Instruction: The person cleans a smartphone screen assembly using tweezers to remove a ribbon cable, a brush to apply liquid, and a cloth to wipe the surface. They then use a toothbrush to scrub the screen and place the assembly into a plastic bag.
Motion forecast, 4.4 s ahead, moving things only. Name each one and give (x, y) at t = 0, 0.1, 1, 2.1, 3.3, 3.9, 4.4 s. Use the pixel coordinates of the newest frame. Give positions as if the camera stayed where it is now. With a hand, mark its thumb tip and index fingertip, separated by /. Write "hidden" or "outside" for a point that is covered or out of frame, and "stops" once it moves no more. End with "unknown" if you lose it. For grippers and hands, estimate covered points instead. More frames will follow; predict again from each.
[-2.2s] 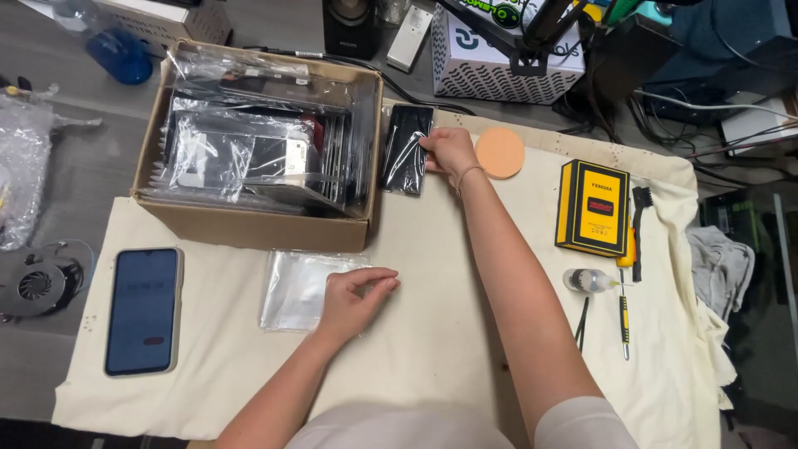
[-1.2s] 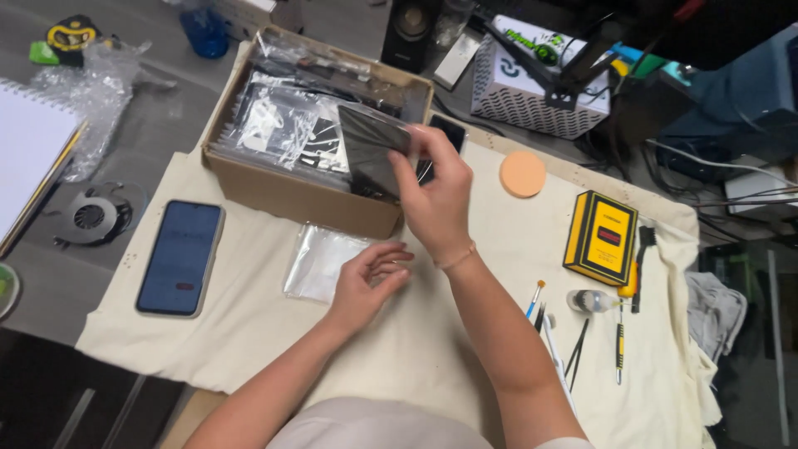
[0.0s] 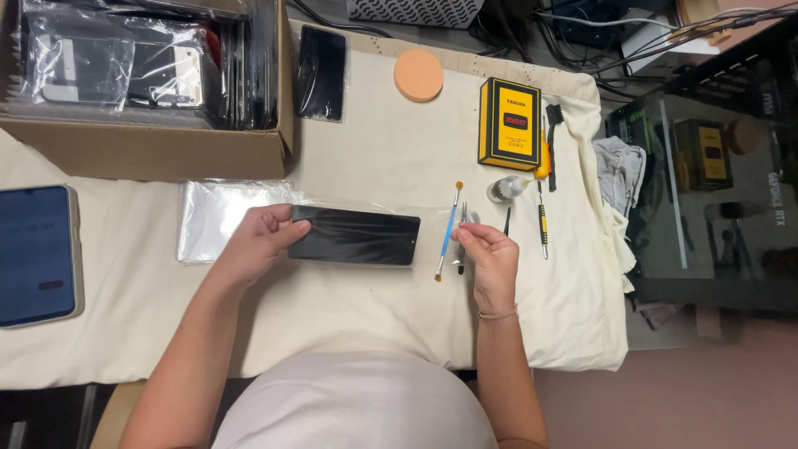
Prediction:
phone screen assembly with orange ribbon cable: (355, 236) (355, 235) (352, 229) (362, 243) (453, 187) (374, 226) (388, 223)
clear plastic bag: (377, 233) (376, 232) (380, 224) (371, 241) (258, 228) (239, 220) (239, 220)
left hand: (299, 227)/(305, 229) (300, 227)/(305, 230) (298, 228)/(303, 231) (306, 233)/(312, 235) (186, 206)/(113, 181) (371, 251)/(353, 212) (391, 278)/(367, 212)
right hand: (458, 232)/(463, 225) (459, 228)/(467, 217) (473, 226)/(475, 230) (449, 248)/(425, 249) (448, 259)/(479, 216) (362, 321)/(360, 298) (486, 206)/(533, 194)

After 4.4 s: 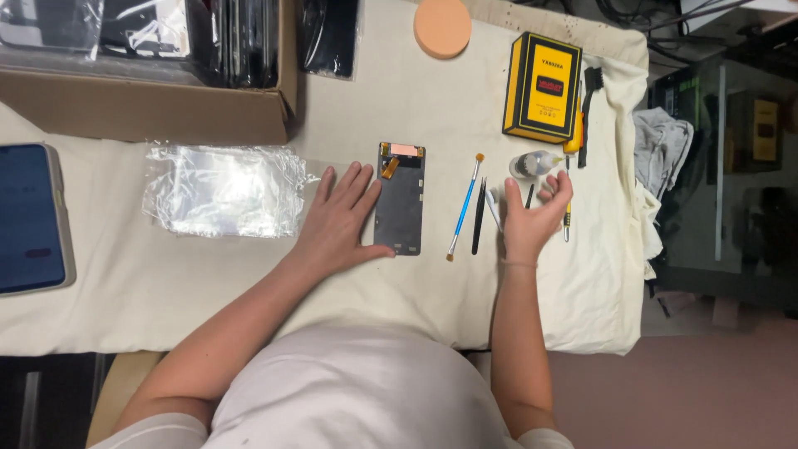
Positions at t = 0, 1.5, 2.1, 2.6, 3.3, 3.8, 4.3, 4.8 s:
small needle-tip squeeze bottle: (534, 165) (553, 181) (532, 159) stops
black tweezers: (530, 196) (530, 196) (535, 206) (430, 243) (368, 164) (369, 161) (372, 161) (372, 177)
black tweezers with silver tips: (479, 217) (479, 217) (479, 217) (479, 217) (479, 217) (479, 217) (479, 196) (507, 210)
left hand: (401, 257)/(379, 184) (395, 256)/(380, 184) (393, 257)/(378, 182) (412, 251)/(426, 237) (353, 185)/(361, 181) (350, 182)/(359, 182) (352, 178)/(354, 183) (353, 190)/(354, 193)
right hand: (508, 183)/(562, 173) (526, 185)/(559, 179) (509, 226)/(527, 232) (411, 247)/(413, 249) (479, 220)/(493, 218) (479, 215)/(490, 214) (479, 208)/(485, 208) (502, 209)/(511, 211)

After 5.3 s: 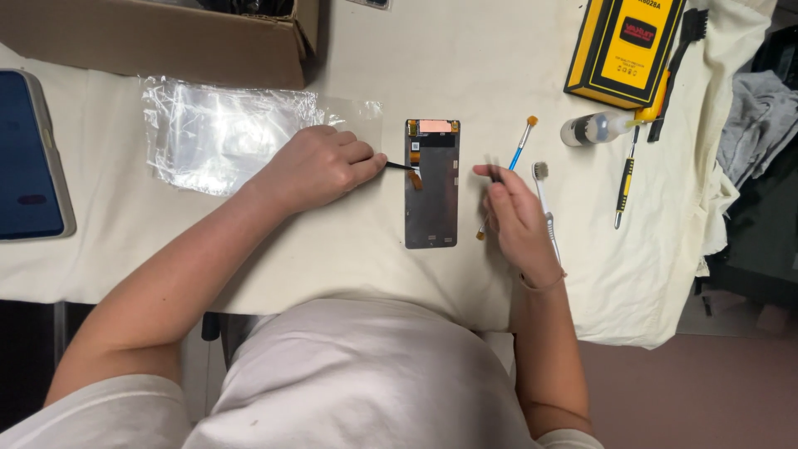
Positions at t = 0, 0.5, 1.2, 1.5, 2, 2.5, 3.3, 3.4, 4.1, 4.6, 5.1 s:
black tweezers: (398, 166) (395, 166) (395, 166) (396, 166) (395, 165) (394, 168) (406, 199) stops
black tweezers with silver tips: (495, 177) (437, 185) (437, 182) (437, 186) (434, 187) (438, 198) (439, 204) (440, 204) (467, 201) (449, 190) (448, 219)
left hand: (374, 163)/(365, 165) (372, 165)/(367, 166) (370, 165)/(369, 166) (370, 165)/(367, 166) (372, 163)/(372, 162) (373, 169)/(376, 163) (381, 199)/(383, 202) (380, 199)/(381, 202) stops
right hand: (500, 182)/(478, 172) (448, 185)/(444, 183) (449, 181)/(443, 183) (451, 187)/(446, 186) (441, 184)/(438, 186) (449, 203)/(445, 199) (448, 204)/(447, 206) (449, 204)/(448, 206) (460, 179)/(458, 180) (454, 197)/(449, 188) (464, 223)/(458, 219)

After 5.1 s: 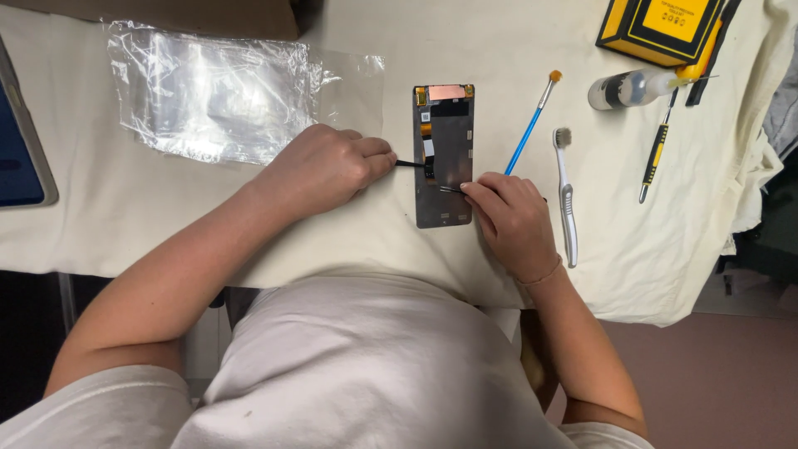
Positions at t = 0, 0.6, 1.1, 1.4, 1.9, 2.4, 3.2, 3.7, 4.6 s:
black tweezers: (408, 163) (407, 163) (397, 159) (399, 161) (397, 163) (390, 155) (385, 146) (402, 154) (399, 148)
black tweezers with silver tips: (455, 190) (452, 183) (456, 164) (448, 157) (449, 161) (452, 159) (452, 154) (451, 153) (441, 144)
left hand: (376, 163)/(386, 165) (373, 160)/(380, 166) (371, 163)/(373, 165) (376, 165)/(378, 168) (378, 162)/(385, 167) (366, 155)/(376, 159) (366, 150)/(374, 148) (381, 155)/(384, 164) (378, 145)/(380, 157)
right hand: (472, 194)/(466, 189) (465, 187)/(460, 180) (460, 161)/(453, 158) (454, 154)/(449, 151) (455, 158)/(449, 155) (460, 156)/(453, 152) (461, 153)/(454, 150) (456, 152)/(451, 149) (459, 148)/(448, 143)

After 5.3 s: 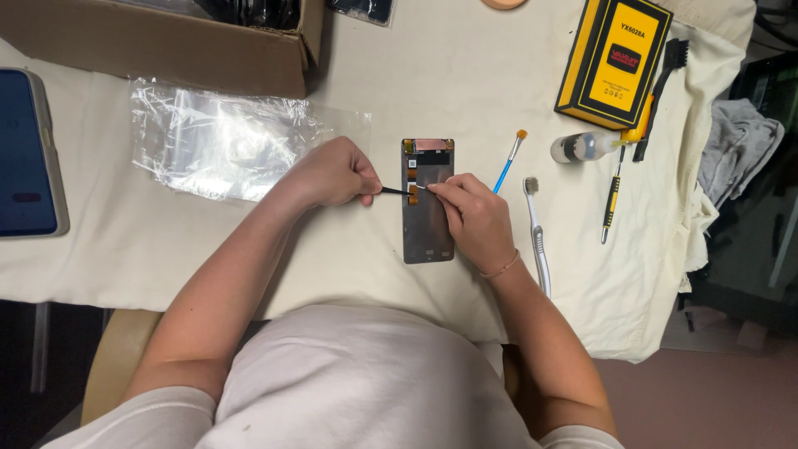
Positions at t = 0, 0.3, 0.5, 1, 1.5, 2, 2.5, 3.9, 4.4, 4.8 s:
black tweezers: (391, 191) (391, 191) (392, 191) (392, 192) (392, 192) (392, 191) (392, 191) (368, 198) (387, 173) (389, 144)
black tweezers with silver tips: (426, 187) (425, 187) (426, 187) (424, 188) (424, 188) (425, 188) (427, 188) (430, 165) (439, 149) (444, 135)
left hand: (375, 188)/(374, 199) (373, 187)/(375, 197) (373, 188)/(374, 197) (376, 189)/(374, 198) (376, 188)/(374, 197) (375, 188)/(374, 198) (375, 188)/(374, 199) (351, 199)/(354, 203) (371, 178)/(375, 172) (372, 150)/(375, 143)
right hand: (444, 191)/(433, 189) (442, 192)/(432, 190) (442, 191)/(432, 189) (440, 191)/(430, 188) (438, 191)/(429, 187) (438, 192)/(431, 189) (443, 192)/(435, 189) (438, 170)/(432, 168) (449, 149)/(441, 152) (456, 134)/(448, 142)

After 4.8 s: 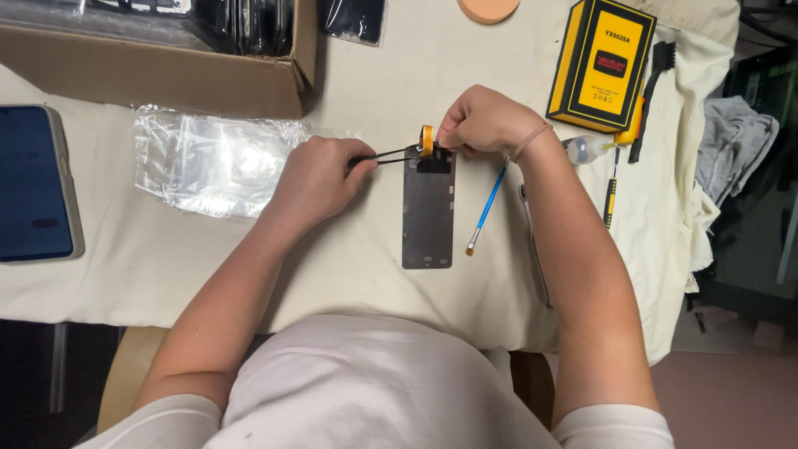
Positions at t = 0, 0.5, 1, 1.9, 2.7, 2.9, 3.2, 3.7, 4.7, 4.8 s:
black tweezers: (385, 156) (388, 140) stops
black tweezers with silver tips: (439, 145) (440, 131) (441, 121) (454, 146) (454, 139) stops
left hand: (369, 163)/(372, 155) (377, 144)/(376, 144) (377, 137)/(377, 161) stops
right hand: (450, 144)/(444, 151) (451, 124)/(445, 133) (452, 120)/(449, 127) (463, 152)/(456, 143) (464, 144)/(454, 137) (464, 142)/(454, 137) (464, 143)/(452, 138) (464, 146)/(455, 143) (468, 141)/(459, 140) (466, 137)/(457, 137)

